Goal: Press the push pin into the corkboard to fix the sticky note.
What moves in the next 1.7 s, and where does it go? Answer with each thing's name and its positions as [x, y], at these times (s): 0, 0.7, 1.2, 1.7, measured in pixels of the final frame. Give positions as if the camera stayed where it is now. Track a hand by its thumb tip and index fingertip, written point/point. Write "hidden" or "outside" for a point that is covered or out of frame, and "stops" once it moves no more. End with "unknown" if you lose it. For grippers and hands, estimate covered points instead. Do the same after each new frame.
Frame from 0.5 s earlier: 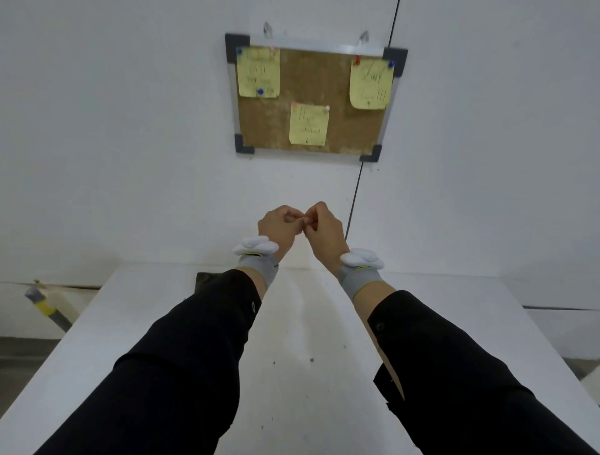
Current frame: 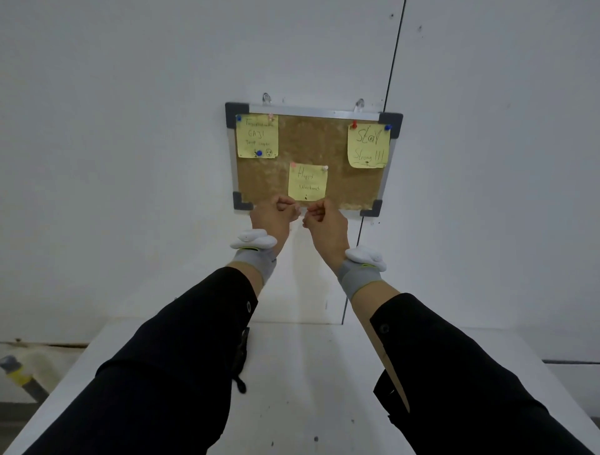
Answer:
small white push pin: [303, 211] [307, 198] [306, 199] hidden
left hand: [298, 207]/[297, 205] [301, 193]/[299, 193] [303, 196]/[302, 197] [305, 199]/[304, 198]
right hand: [312, 217]/[310, 211] [315, 202]/[314, 202] stops

